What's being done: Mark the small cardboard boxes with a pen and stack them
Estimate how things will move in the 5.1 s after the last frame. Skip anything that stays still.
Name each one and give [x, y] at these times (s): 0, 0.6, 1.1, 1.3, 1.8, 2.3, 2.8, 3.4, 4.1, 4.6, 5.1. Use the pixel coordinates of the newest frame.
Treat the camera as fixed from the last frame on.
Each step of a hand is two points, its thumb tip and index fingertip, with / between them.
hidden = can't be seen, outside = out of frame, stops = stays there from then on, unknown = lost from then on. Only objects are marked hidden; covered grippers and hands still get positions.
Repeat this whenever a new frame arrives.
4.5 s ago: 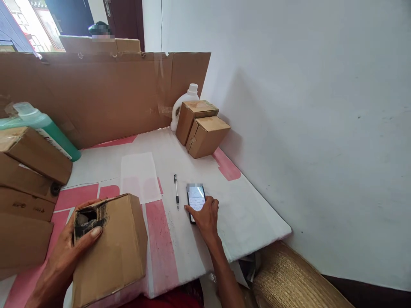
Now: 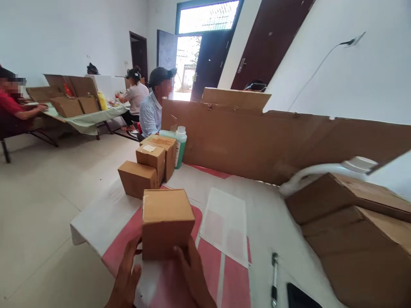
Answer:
taped cardboard box with small circled corner hole: [167, 222] [196, 223] [200, 241] [207, 225] [208, 231] [209, 232] [195, 231] [198, 259] [197, 279] [188, 277] [187, 282]
left hand: [137, 255]/[141, 232] [188, 250]/[188, 223] [230, 305]/[223, 243] [222, 266]/[222, 229] [203, 244]/[191, 205] [201, 242]/[194, 216] [184, 225]/[181, 212] [171, 262]/[177, 254] [211, 279]/[210, 244] [217, 266]/[211, 233] [222, 270]/[224, 257]
right hand: [175, 244]/[177, 228] [242, 275]/[229, 247] [278, 259]/[258, 275] [283, 264]/[254, 265] [266, 265]/[257, 264] [255, 270]/[247, 267] [266, 265]/[257, 270] outside/[261, 291] [266, 286]/[264, 268] [235, 291]/[245, 258] [242, 284]/[241, 261]

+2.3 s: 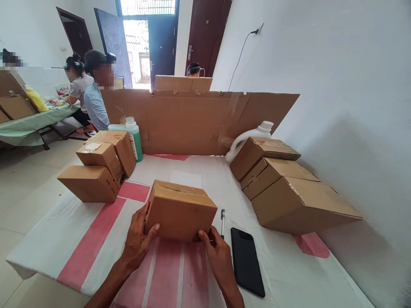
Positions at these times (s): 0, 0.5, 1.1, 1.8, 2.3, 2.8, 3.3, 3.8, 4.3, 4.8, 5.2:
taped cardboard box with small circled corner hole: [180, 211] [169, 215] [175, 237] [175, 255] [165, 257] [165, 261] [161, 273] [162, 290] [166, 307] [163, 301] [153, 293]
clear pen with black grip: [223, 224] [223, 224] [223, 224] [223, 224] [223, 224] [223, 224] [223, 224] [222, 220] [206, 236] [221, 241] [211, 225]
left hand: [156, 223]/[150, 202] [141, 213]/[140, 203] [130, 252]/[140, 242] [161, 252]/[167, 222] [160, 238]/[152, 212] [166, 240]/[165, 229] [174, 238]/[170, 221] [174, 244]/[169, 221] [179, 250]/[170, 222] [177, 249]/[169, 222] [176, 245]/[169, 221]
right hand: [200, 229]/[198, 229] [206, 221]/[205, 228] [212, 259]/[210, 243] [208, 237]/[211, 225] [173, 253]/[185, 223] [181, 245]/[184, 226] [209, 229]/[209, 226] [218, 225]/[217, 232] [188, 229]/[186, 230] [204, 230]/[203, 234] [210, 231]/[212, 235]

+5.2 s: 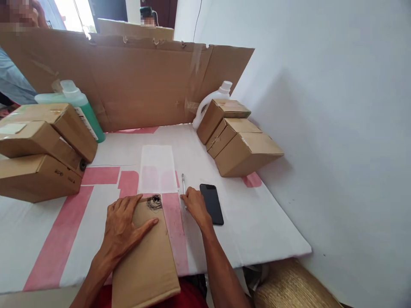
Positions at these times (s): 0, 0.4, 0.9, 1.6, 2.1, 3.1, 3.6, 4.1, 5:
taped cardboard box with small circled corner hole: [145, 254] [145, 254] [146, 256] [146, 255] [143, 263] [141, 260] [142, 260] [143, 259] [145, 257]
black smartphone: [212, 204] [210, 203] [204, 203] [203, 212] [164, 221] [159, 220] [160, 217] [164, 220] [168, 214]
left hand: [154, 216]/[144, 196] [154, 216]/[144, 196] [154, 215]/[144, 197] [154, 216]/[144, 197] [144, 217]/[144, 199] stops
right hand: [184, 193]/[186, 196] [204, 207]/[221, 206] [200, 206]/[213, 204] [197, 210]/[198, 205] [179, 205]/[151, 213] [170, 209]/[149, 210] [172, 208]/[153, 208] [175, 210]/[155, 209] [178, 206]/[160, 203]

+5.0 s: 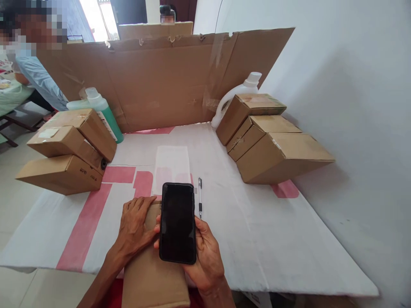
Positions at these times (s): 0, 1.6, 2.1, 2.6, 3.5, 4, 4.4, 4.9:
taped cardboard box with small circled corner hole: [154, 261] [152, 261] [152, 260] [151, 260] [156, 254] [157, 255] [157, 246] [155, 240]
black smartphone: [178, 222] [179, 223] [190, 204] [179, 215] [191, 218] [230, 224] [231, 216] [223, 216]
right hand: [189, 214]/[170, 210] [194, 224]/[170, 215] [190, 243]/[170, 213] [188, 221]/[168, 219] [203, 215]/[184, 208] [234, 222]/[218, 212] [238, 206]/[221, 214] [227, 210]/[229, 211]

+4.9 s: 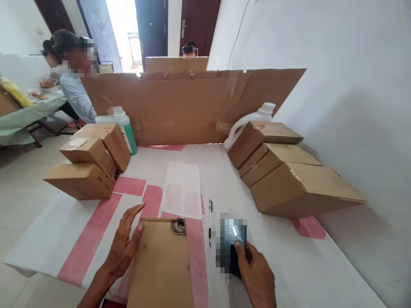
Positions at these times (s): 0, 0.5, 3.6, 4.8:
taped cardboard box with small circled corner hole: [162, 264] [165, 255] [332, 226] [332, 226]
printed cardboard box with black ringed hole: [80, 181] [80, 181] [173, 204] [170, 195]
left hand: [142, 225]/[144, 207] [134, 250]/[140, 226] [150, 242]/[145, 214] [157, 216]/[149, 187]
right hand: [241, 241]/[243, 243] [183, 307]/[186, 251] [184, 206]/[191, 192] [194, 197]/[182, 192]

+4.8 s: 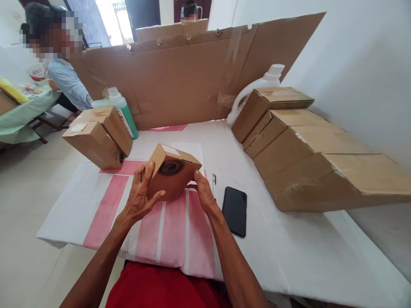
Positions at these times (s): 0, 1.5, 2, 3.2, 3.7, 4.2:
printed cardboard box with black ringed hole: [173, 172] [178, 207] [179, 208] [179, 209] [179, 207] hidden
clear pen with black grip: [215, 187] [215, 187] [211, 184] [202, 165] [213, 172] [210, 178]
left hand: [162, 189]/[151, 162] [167, 185]/[165, 178] [166, 187]/[162, 176] [168, 201]/[160, 179] [167, 198]/[159, 179] unknown
right hand: [195, 169]/[184, 167] [176, 184]/[197, 176] [212, 193]/[213, 194] [196, 163]/[195, 171] [208, 178]/[214, 180] [220, 210]/[240, 211]

